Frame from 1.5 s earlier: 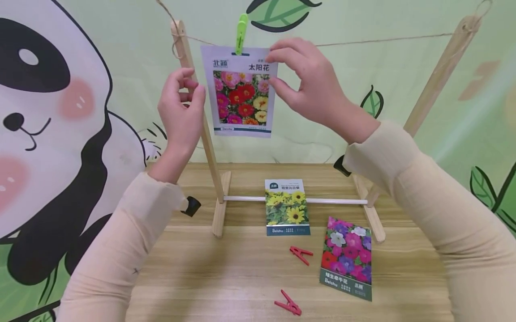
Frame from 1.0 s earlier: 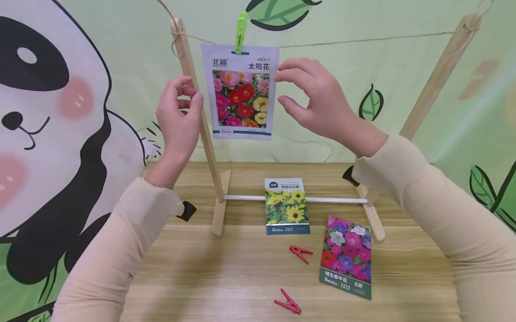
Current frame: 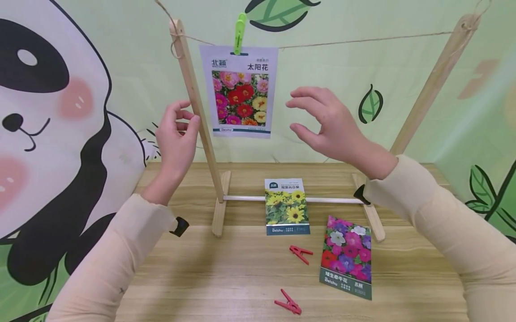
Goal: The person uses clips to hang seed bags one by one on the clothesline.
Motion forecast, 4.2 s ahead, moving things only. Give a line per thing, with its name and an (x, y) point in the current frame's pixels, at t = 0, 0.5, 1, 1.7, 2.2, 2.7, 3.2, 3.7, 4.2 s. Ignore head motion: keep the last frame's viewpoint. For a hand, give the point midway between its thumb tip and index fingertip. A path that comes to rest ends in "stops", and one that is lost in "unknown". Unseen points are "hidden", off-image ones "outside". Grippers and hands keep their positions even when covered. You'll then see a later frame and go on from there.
left hand: (197, 113) (200, 125) (201, 137) (206, 155) (209, 164) (210, 169) (211, 170) (213, 171) (216, 174)
right hand: (284, 119) (286, 131) (290, 140) (294, 151) (295, 159) (298, 166) (296, 173) (297, 176) (296, 181)

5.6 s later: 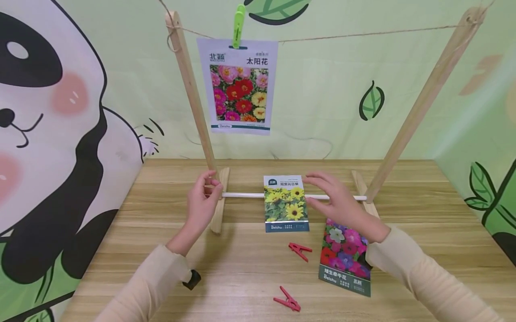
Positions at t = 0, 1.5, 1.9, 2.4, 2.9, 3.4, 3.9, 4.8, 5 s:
left hand: (220, 178) (224, 185) (225, 187) (227, 189) (229, 191) (234, 195) (238, 197) (245, 202) (247, 202)
right hand: (297, 188) (300, 195) (299, 197) (299, 202) (299, 205) (299, 209) (299, 212) (297, 219) (297, 220)

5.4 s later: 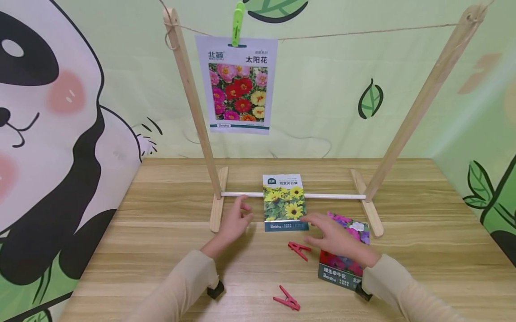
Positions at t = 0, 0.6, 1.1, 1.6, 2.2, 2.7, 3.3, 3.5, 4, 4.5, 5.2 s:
left hand: (249, 202) (254, 203) (258, 203) (258, 198) (261, 196) (261, 196) (262, 195) (263, 195) (262, 196) (258, 198) (254, 198)
right hand: (295, 223) (294, 228) (293, 233) (292, 237) unknown

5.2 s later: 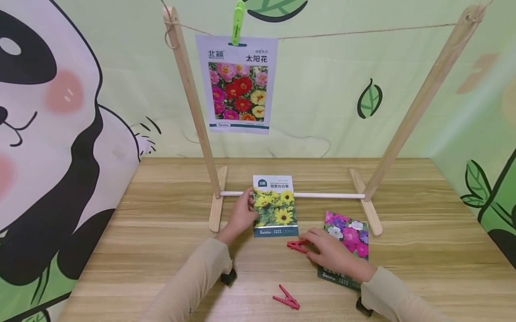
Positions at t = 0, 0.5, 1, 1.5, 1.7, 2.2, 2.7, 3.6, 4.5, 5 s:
red clothespin: (298, 246) (298, 243) (299, 239) (300, 237) (302, 235) (303, 231) (303, 227) (303, 216) (304, 206) (305, 203)
right hand: (296, 240) (296, 237) (297, 233) (297, 231) (297, 228) (297, 225) (298, 221) (298, 212) (299, 203) (300, 199)

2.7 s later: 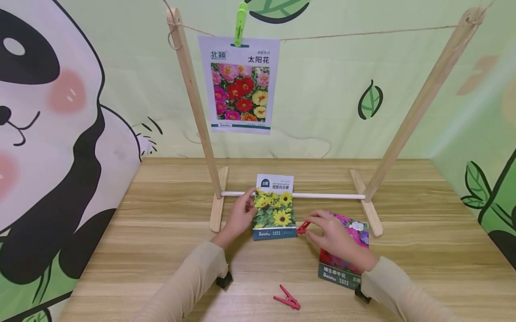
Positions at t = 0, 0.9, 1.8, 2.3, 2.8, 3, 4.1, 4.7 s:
red clothespin: (304, 227) (303, 216) (305, 207) (305, 204) (307, 198) (307, 196) (309, 183) (310, 177)
right hand: (298, 221) (299, 212) (300, 203) (301, 199) (301, 195) (301, 193) (302, 180) (303, 174)

